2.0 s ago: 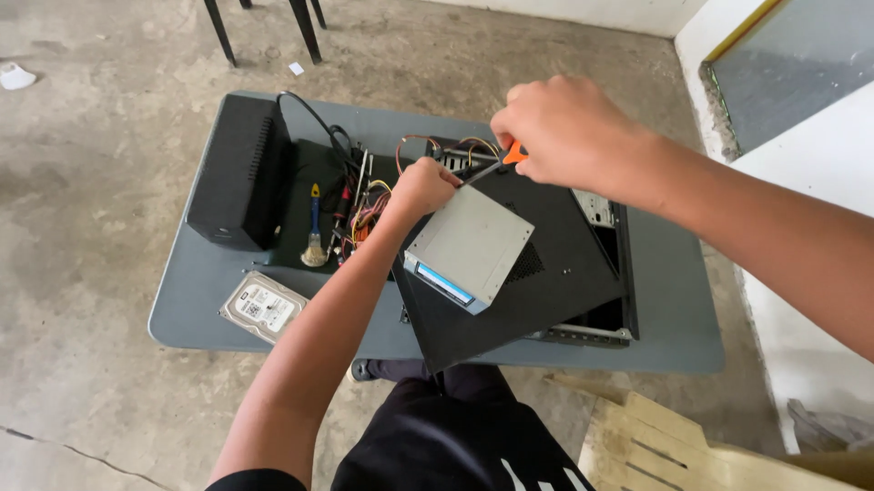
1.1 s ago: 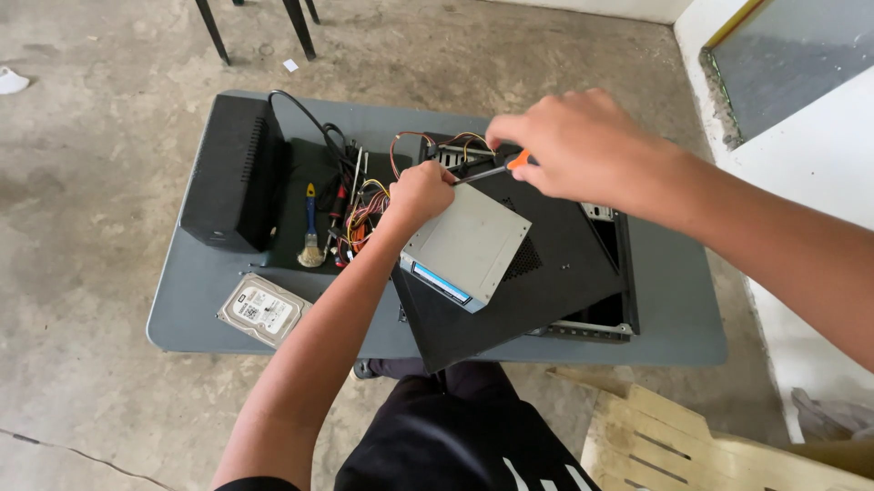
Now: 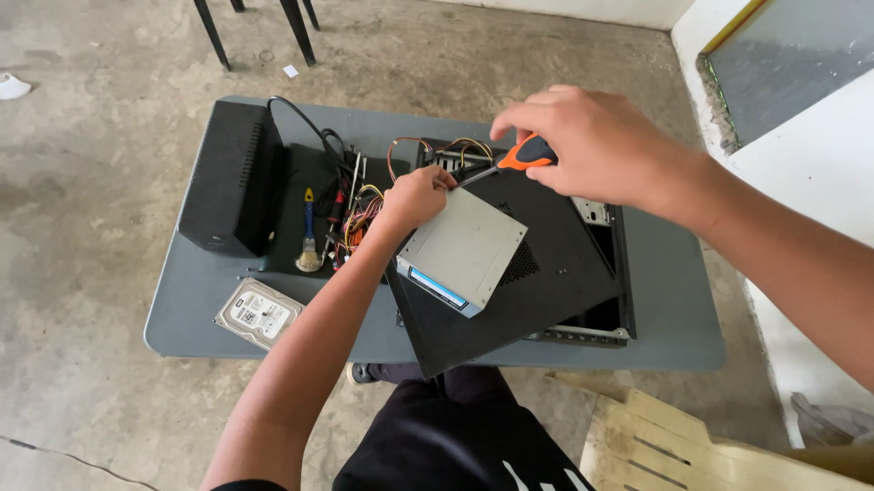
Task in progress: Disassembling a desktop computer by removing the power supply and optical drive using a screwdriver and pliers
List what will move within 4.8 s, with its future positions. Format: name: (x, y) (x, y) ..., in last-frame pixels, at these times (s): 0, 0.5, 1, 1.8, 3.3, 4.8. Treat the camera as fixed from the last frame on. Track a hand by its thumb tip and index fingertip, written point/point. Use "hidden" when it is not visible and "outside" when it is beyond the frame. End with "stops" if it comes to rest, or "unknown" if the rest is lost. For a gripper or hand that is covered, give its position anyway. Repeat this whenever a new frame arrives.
orange and black screwdriver: (507, 162) (515, 172) (520, 182) (621, 210) (574, 237) (575, 238)
left hand: (439, 189)/(453, 187) (439, 191)/(449, 188) (442, 190)/(453, 186) (446, 182)/(450, 185) (424, 172)/(426, 174) (444, 183)/(431, 178)
right hand: (538, 175)/(511, 141) (540, 187)/(522, 159) (537, 183)/(532, 169) (628, 233)/(646, 219) (576, 252)/(585, 244) (579, 251)/(586, 244)

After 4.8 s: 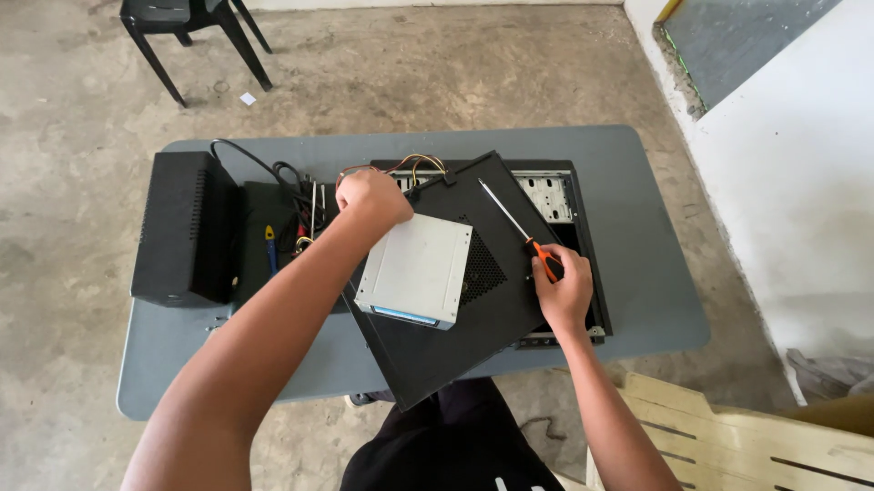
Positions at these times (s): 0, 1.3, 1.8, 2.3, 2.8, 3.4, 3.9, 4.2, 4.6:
orange and black screwdriver: (533, 245) (533, 245) (533, 245) (532, 245) (531, 243) (530, 243) (531, 244) (536, 240) (606, 263)
left hand: (391, 210)/(378, 204) (384, 208)/(379, 211) (378, 205)/(386, 207) (379, 213)/(379, 209) (380, 256)/(386, 280) (426, 372)/(425, 366) (420, 371)/(416, 363) (398, 372)/(401, 367) (376, 341)/(377, 352)
right hand: (538, 258)/(544, 250) (538, 257)/(544, 248) (536, 258)/(545, 249) (537, 259)/(544, 250) (537, 259)/(544, 248) (536, 258)/(555, 242) (547, 281)/(562, 260) (554, 269)/(563, 250) (634, 236)/(638, 234)

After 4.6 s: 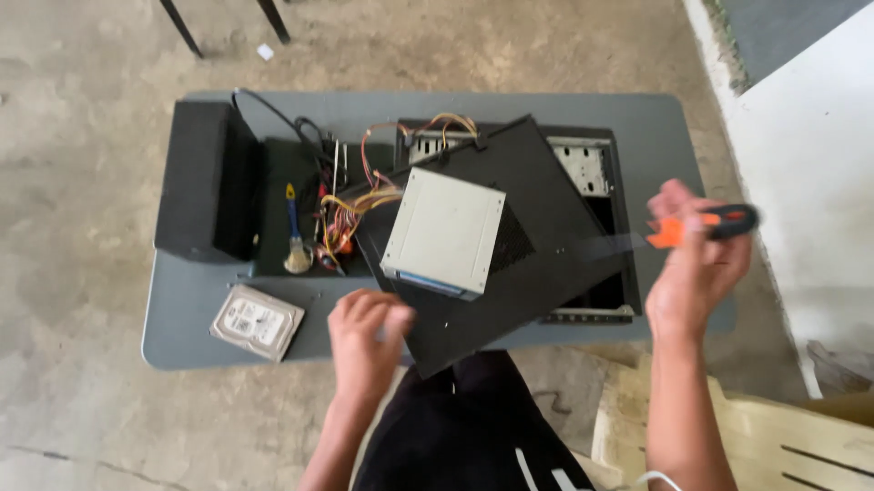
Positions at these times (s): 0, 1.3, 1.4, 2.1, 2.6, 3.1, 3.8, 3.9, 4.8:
orange and black screwdriver: (655, 239) (562, 262) (563, 259) (534, 247) (545, 251) (562, 249) (568, 258) stops
left hand: (404, 307)/(404, 317) (501, 291)/(488, 280) (501, 290)/(489, 281) (497, 287)/(488, 281) (496, 288)/(489, 278) (454, 244)/(432, 208) (459, 246)/(415, 195) (464, 233)/(432, 187) (504, 229)/(477, 168)
right hand: (691, 211)/(696, 209) (653, 244)/(587, 233) (650, 243)/(584, 234) (605, 239)/(559, 196) (660, 226)/(576, 213) (689, 203)/(601, 200) (670, 216)/(642, 202) (670, 234)/(636, 211) (654, 227)/(637, 196)

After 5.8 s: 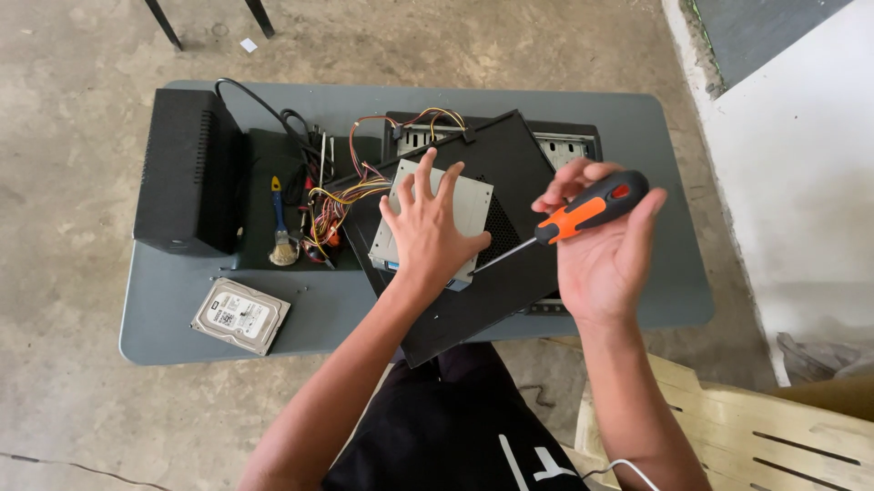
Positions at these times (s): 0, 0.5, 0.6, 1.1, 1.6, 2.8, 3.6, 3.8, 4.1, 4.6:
orange and black screwdriver: (548, 232) (540, 229) (541, 231) (540, 223) (552, 228) (564, 237) (613, 228) (590, 238) (540, 238) (506, 235)
left hand: (484, 240)/(459, 168) (483, 238)/(464, 175) (483, 238)/(466, 175) (482, 238)/(463, 177) (484, 236)/(465, 181) (470, 267)/(479, 253) (449, 313)/(442, 309) (431, 324)/(424, 319) (423, 318)/(416, 311) (408, 270)/(370, 244)
right hand: (667, 194)/(597, 174) (643, 190)/(586, 171) (652, 189)/(575, 172) (656, 173)/(576, 163) (683, 188)/(589, 145) (674, 177)/(591, 183) (783, 160)/(672, 170) (632, 156)/(629, 176) (550, 171)/(557, 179) (500, 200)/(520, 176)

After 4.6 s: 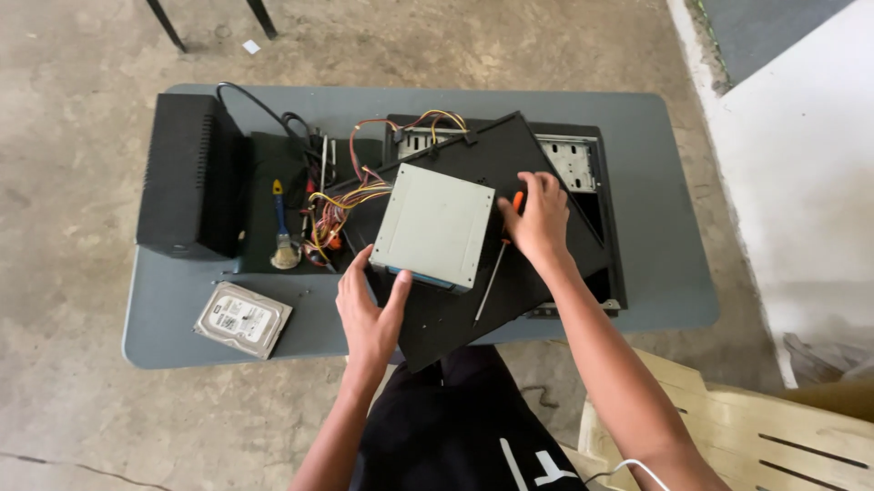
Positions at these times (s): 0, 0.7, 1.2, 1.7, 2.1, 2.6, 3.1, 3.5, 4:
orange and black screwdriver: (505, 241) (466, 256) stops
grey metal power supply cover: (433, 226) (429, 227) (429, 228) (423, 230) (420, 222) (414, 226) stops
power supply unit with coloured cables: (432, 233) (427, 235) (427, 237) (420, 239) (416, 232) (411, 237) (408, 237) stops
left hand: (408, 275)/(370, 249) (423, 293)/(366, 253) (425, 291)/(368, 254) (466, 304)/(367, 240) (430, 299)/(343, 204) (384, 244)/(340, 219) (400, 240)/(340, 219) (394, 235)/(336, 214) (401, 233)/(336, 206)
right hand: (502, 203)/(521, 179) (415, 293)/(407, 190) (418, 285)/(411, 198) (427, 207)/(447, 161) (467, 206)/(470, 206) (467, 215)/(469, 221) (442, 204)/(450, 209) (437, 215)/(451, 218) (412, 229)/(445, 207)

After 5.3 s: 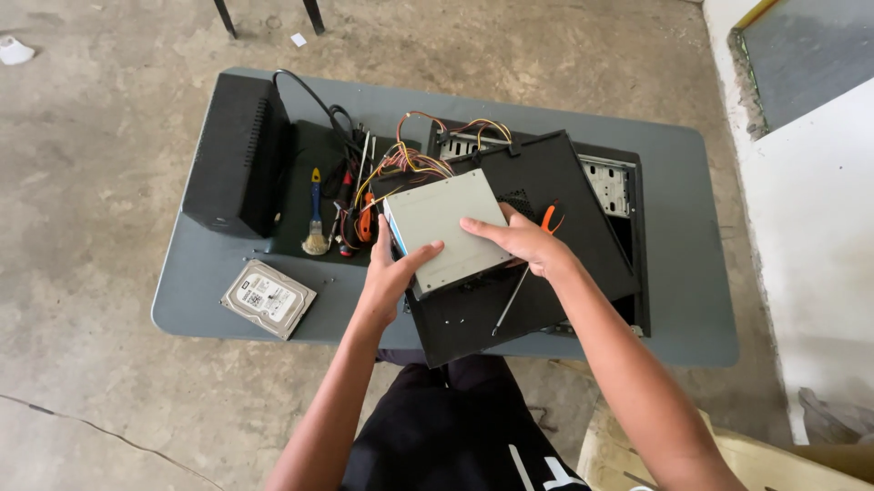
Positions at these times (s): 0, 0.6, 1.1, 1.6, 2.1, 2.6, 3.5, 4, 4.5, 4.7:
orange and black screwdriver: (538, 245) (538, 245) (538, 245) (538, 245) (538, 245) (538, 245) (538, 245) (583, 237) (693, 254) (718, 273)
grey metal power supply cover: (449, 230) (452, 234) (454, 235) (457, 232) (497, 216) (630, 269) (674, 292) (690, 300) stops
power supply unit with coloured cables: (445, 241) (444, 239) (446, 240) (446, 241) (428, 232) (428, 232) (428, 232) (430, 232) (449, 229) (453, 227)
left hand: (451, 238)/(384, 213) (453, 242)/(384, 214) (447, 243)/(385, 215) (444, 243)/(368, 213) (454, 226)/(387, 181) (504, 249)/(504, 201) unknown
right hand: (457, 221)/(482, 212) (449, 222)/(481, 200) (451, 220)/(484, 203) (454, 220)/(480, 198) (493, 198)/(505, 174) (697, 270)/(687, 232) (660, 321)/(658, 314) (539, 209)/(571, 193) (625, 202)/(652, 179) (758, 255)/(764, 239)

